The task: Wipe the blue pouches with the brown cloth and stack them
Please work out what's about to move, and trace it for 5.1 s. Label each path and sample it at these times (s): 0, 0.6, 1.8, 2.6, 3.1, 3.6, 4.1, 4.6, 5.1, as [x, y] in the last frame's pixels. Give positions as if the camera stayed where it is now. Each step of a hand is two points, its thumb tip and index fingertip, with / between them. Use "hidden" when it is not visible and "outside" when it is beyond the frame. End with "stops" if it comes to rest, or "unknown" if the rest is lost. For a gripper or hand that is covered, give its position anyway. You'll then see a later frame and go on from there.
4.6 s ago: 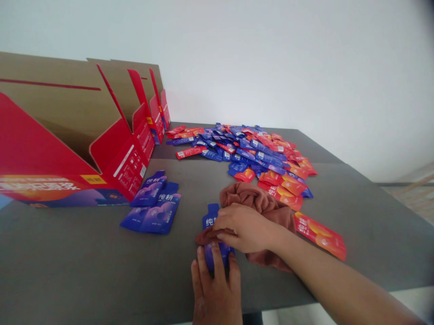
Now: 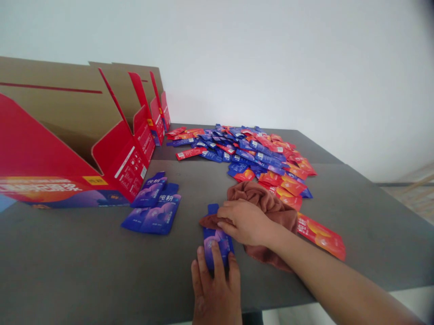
right hand: [220, 223]/[223, 225] [220, 224]/[222, 224] [221, 232]/[219, 233] [221, 225]/[221, 227] [220, 238]/[219, 238] [221, 224]/[221, 226] [222, 222]/[223, 224] [219, 236]/[218, 236] [221, 226]/[221, 226]

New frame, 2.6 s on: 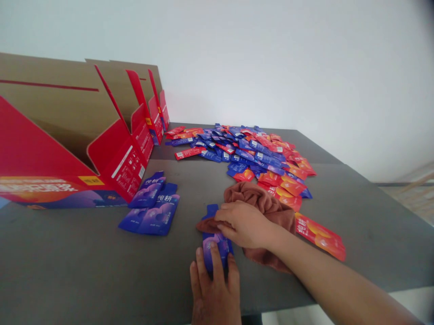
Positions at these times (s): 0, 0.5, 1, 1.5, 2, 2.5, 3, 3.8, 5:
right hand: [220, 226]/[220, 227] [219, 238]/[218, 239] [220, 224]/[220, 226] [221, 223]/[222, 224] [219, 237]/[217, 237] [220, 227]/[220, 227] [219, 222]/[222, 224] [219, 238]/[218, 238] [219, 236]/[219, 236]

